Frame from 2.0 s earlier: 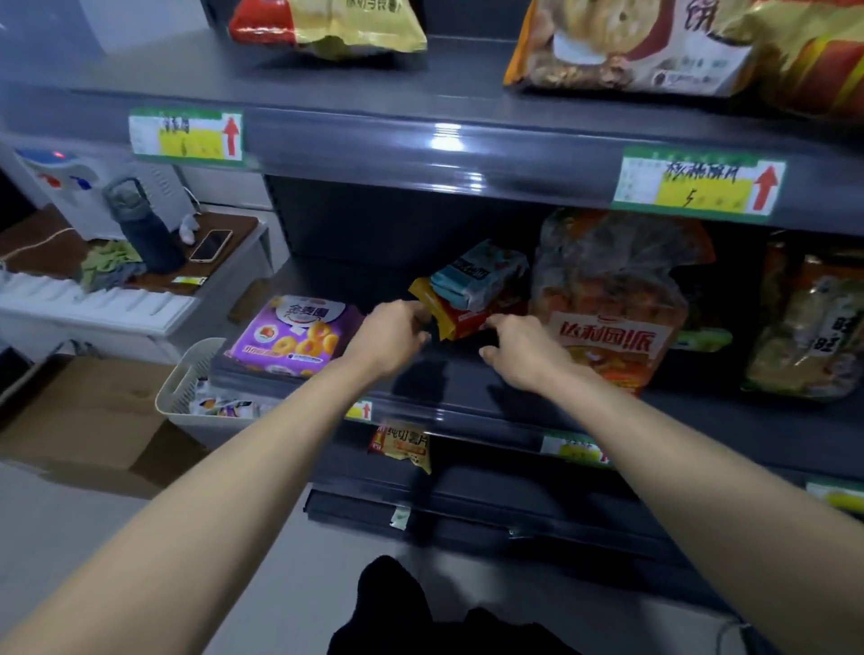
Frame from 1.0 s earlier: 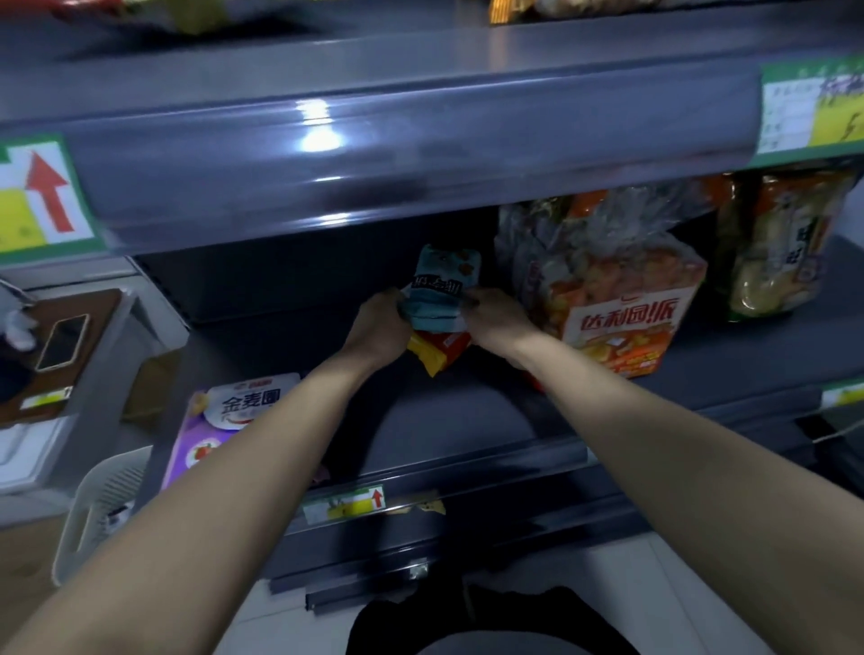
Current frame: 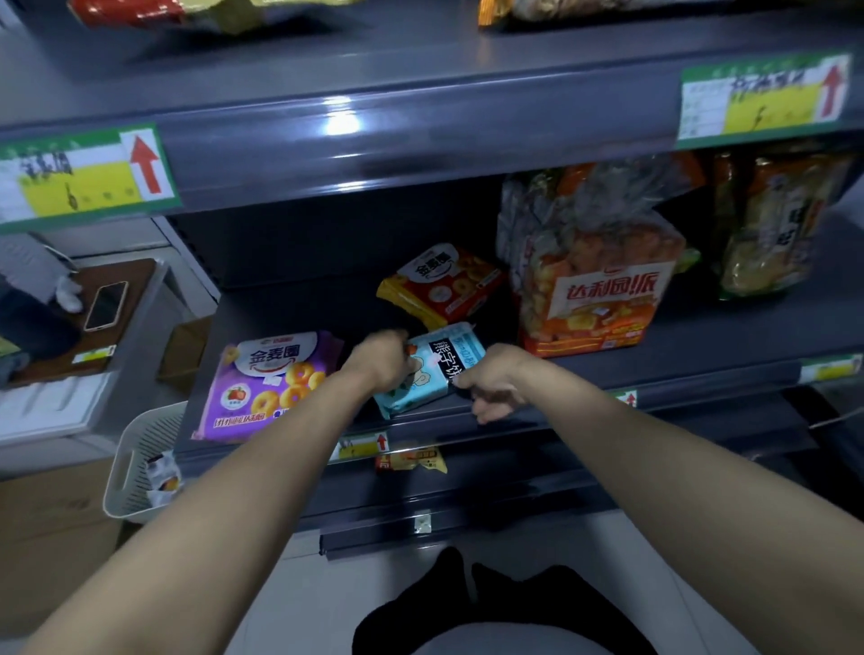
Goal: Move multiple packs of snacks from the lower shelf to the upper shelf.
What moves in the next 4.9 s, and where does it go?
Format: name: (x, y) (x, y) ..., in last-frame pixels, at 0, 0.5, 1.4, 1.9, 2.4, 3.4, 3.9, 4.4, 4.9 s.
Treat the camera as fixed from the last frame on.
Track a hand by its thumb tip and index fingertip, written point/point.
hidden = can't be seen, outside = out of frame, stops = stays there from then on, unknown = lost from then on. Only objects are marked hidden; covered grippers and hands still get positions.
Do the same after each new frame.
light blue bear biscuit pack: (431, 369) (449, 353) outside hidden outside outside outside outside outside
left hand: (417, 359)/(402, 339) (421, 353)/(412, 358) outside unknown
right hand: (455, 385)/(472, 386) (453, 381)/(458, 360) outside unknown

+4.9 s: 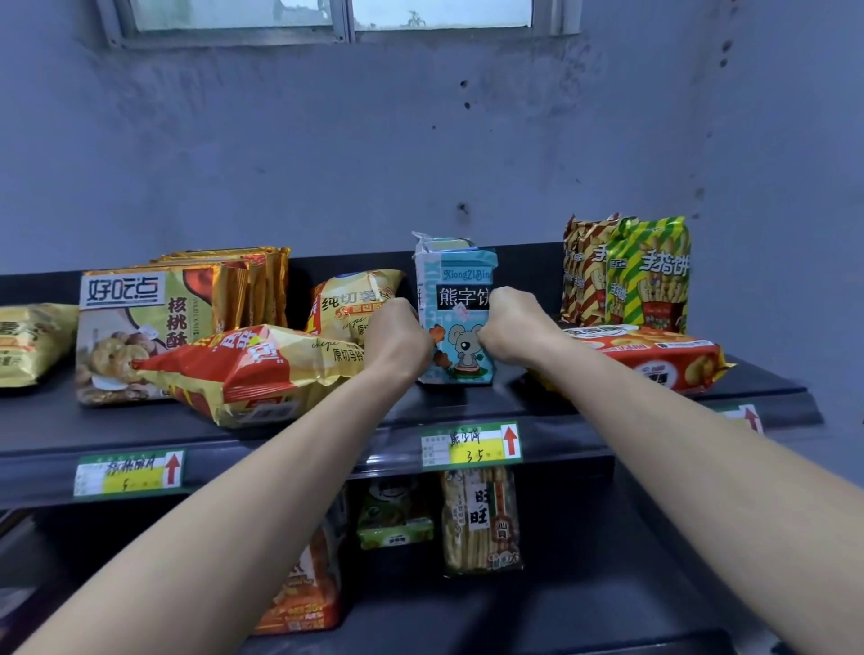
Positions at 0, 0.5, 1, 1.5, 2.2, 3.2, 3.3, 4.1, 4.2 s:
red ring biscuit pack: (637, 361) (619, 365) (618, 366) (634, 349) (500, 292) outside outside outside outside
left hand: (427, 330)/(426, 327) (540, 322)/(529, 338) (571, 336)/(551, 365) (594, 336)/(582, 350) (414, 318)/(400, 336) outside outside outside outside
right hand: (482, 328)/(480, 316) (613, 297)/(604, 301) (656, 332)/(671, 343) (676, 321)/(692, 343) (596, 305)/(602, 295) outside outside outside outside

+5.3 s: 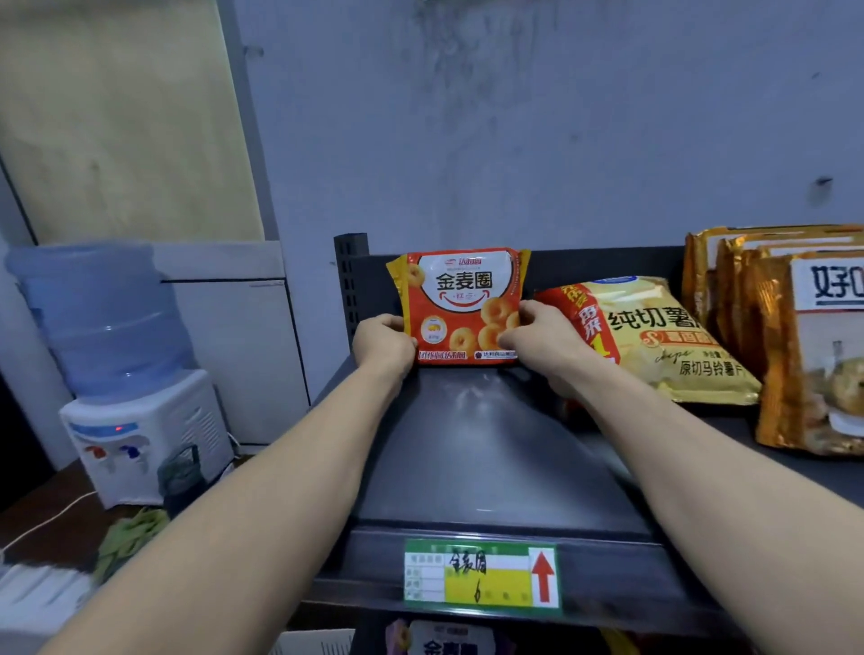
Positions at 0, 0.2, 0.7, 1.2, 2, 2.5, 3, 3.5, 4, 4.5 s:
purple ring biscuit pack: (450, 640) (450, 640) (450, 640) (450, 640) outside outside outside outside (609, 642) (482, 323)
left hand: (408, 337)/(411, 325) (411, 335)/(414, 324) (406, 304)/(402, 292) (520, 518)/(531, 505) outside outside outside outside outside (428, 370)/(399, 361)
right hand: (503, 339)/(500, 309) (499, 345)/(499, 312) (508, 319)/(498, 305) (531, 530)/(526, 519) outside outside outside outside outside (560, 397)/(583, 334)

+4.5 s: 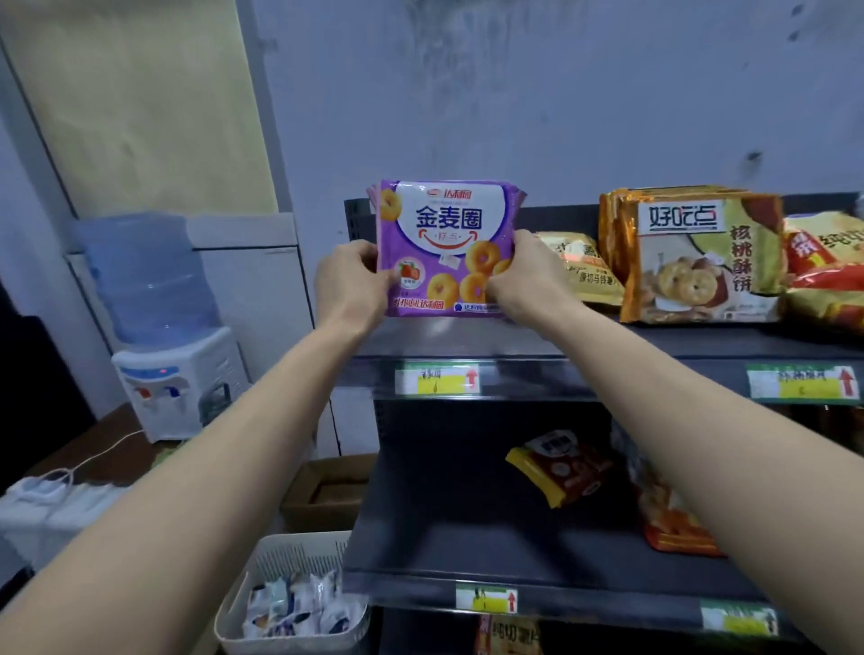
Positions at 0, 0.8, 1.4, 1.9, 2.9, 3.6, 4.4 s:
purple ring biscuit pack: (445, 249) (435, 262) (431, 278) stops
red ring biscuit pack: (560, 466) (560, 466) (560, 466) (560, 466) (547, 478) (544, 523) (524, 399)
left hand: (405, 259)/(390, 259) (400, 269)/(382, 262) (543, 374)/(545, 363) (594, 521)/(589, 522) (544, 495)/(534, 489) (530, 572)/(534, 561) (530, 510)/(510, 470)
right hand: (478, 273)/(495, 242) (452, 282)/(466, 260) (565, 376)/(546, 368) (631, 531)/(617, 505) (593, 485)/(593, 479) (594, 548)/(589, 534) (669, 465)/(650, 432)

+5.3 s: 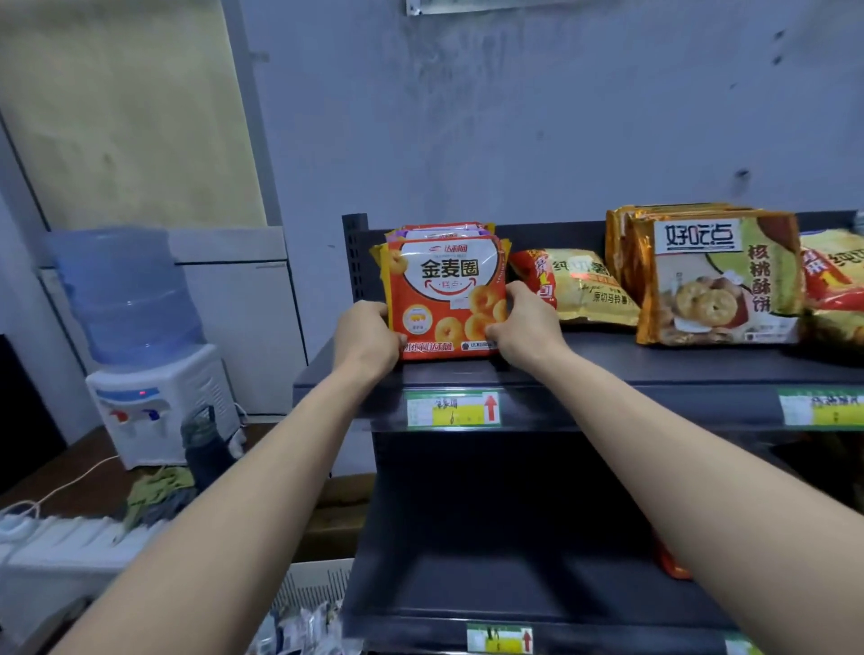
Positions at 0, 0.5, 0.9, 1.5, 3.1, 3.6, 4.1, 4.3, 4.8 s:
green ring biscuit pack: (820, 507) (820, 507) (820, 507) (820, 507) (804, 475) (789, 475) (793, 471) (806, 471) (834, 506)
left hand: (406, 332)/(400, 318) (402, 323)/(390, 311) (512, 359)/(507, 341) outside (830, 517)/(802, 511) (799, 489)/(772, 486) (806, 482)/(781, 481) (821, 469)/(802, 467) (855, 482)/(821, 485)
right hand: (492, 323)/(495, 295) (489, 320)/(495, 301) (559, 367)/(553, 349) outside outside/(860, 519) (832, 494)/(825, 505) (816, 482)/(801, 478) (827, 482)/(805, 481) (842, 513)/(833, 527)

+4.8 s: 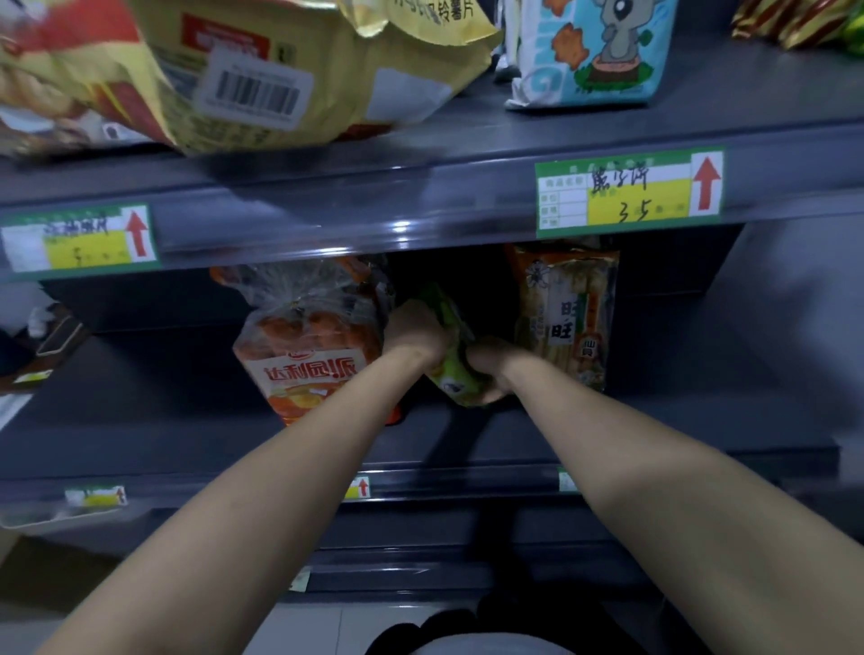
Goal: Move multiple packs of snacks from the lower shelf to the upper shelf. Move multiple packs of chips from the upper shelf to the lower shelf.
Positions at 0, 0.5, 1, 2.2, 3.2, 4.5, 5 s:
green ring biscuit pack: (452, 348) (441, 387) (431, 397) outside outside outside outside
left hand: (451, 323)/(430, 328) (446, 363)/(414, 365) (410, 403)/(377, 390) outside outside outside outside
right hand: (449, 355)/(451, 369) (458, 382)/(446, 406) (479, 437)/(464, 423) outside outside outside outside

